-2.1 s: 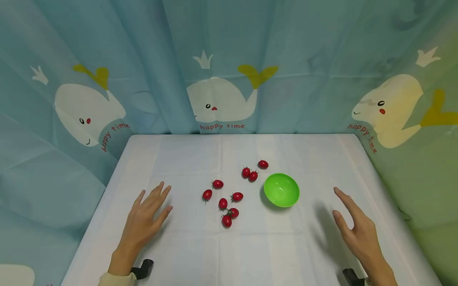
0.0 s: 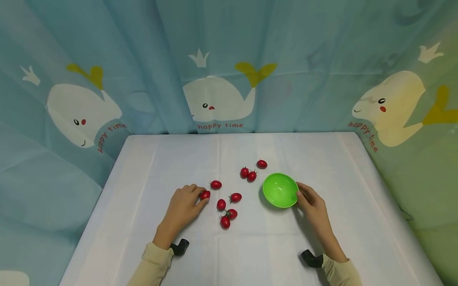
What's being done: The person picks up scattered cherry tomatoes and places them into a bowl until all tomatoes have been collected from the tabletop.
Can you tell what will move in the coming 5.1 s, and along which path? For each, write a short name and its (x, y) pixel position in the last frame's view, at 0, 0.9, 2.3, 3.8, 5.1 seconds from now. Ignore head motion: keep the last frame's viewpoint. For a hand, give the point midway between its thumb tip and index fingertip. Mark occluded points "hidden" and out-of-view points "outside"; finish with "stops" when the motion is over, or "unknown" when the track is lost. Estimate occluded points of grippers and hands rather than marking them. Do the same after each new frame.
red cherry tomato: (205, 195) (214, 187) (266, 188) (279, 197) (275, 192)
left hand: (206, 197) (214, 189) (268, 190) (279, 198) (265, 196)

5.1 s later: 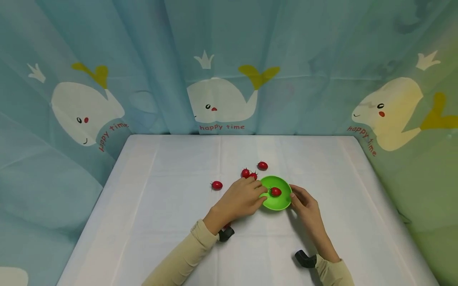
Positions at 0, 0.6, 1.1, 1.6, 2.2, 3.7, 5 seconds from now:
red cherry tomato: (217, 185) (217, 185) (217, 185) (217, 185) (217, 183) (244, 185) (272, 195)
left hand: (266, 197) (250, 195) (226, 185) (218, 185) (218, 184) (244, 187) (272, 197)

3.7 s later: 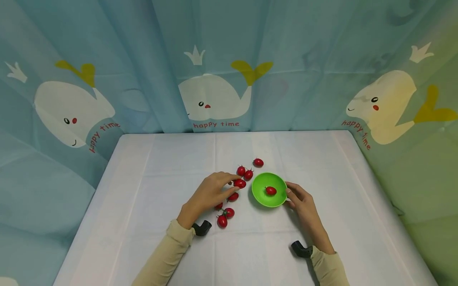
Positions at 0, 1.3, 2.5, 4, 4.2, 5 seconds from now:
red cherry tomato: (240, 184) (268, 192) (269, 200) stops
left hand: (239, 186) (268, 195) (267, 199) (253, 181) (247, 176) (243, 172)

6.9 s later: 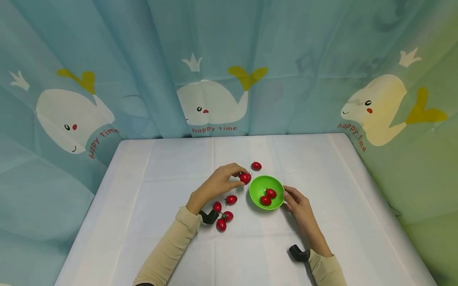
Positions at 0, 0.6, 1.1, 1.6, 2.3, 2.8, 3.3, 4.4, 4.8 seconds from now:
red cherry tomato: (244, 178) (254, 184) (262, 190) (263, 191) (259, 194) stops
left hand: (246, 180) (256, 185) (263, 192) (262, 191) (264, 194) (248, 185) (231, 192) (217, 210) (217, 209)

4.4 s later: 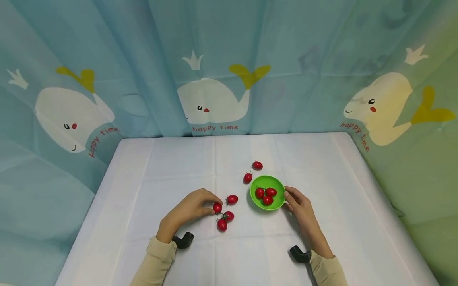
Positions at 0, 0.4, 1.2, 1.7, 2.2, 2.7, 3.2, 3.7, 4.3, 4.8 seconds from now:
red cherry tomato: (218, 208) (217, 207) (229, 197) (240, 191) (254, 187) (263, 188) (266, 188) stops
left hand: (218, 210) (218, 209) (231, 201) (242, 194) (257, 190) (265, 190) (268, 188) (269, 190) (264, 189) (263, 191)

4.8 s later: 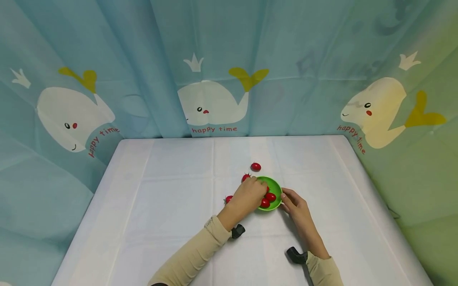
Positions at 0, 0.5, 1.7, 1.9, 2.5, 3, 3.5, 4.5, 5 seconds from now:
red cherry tomato: (230, 200) (230, 200) (230, 200) (231, 199) (231, 198) (239, 188) (249, 181) (262, 182) (269, 186)
left hand: (261, 192) (260, 190) (231, 200) (231, 201) (232, 199) (239, 190) (250, 184) (264, 184) (269, 188)
right hand: (280, 192) (278, 192) (276, 188) (277, 187) (282, 183) stops

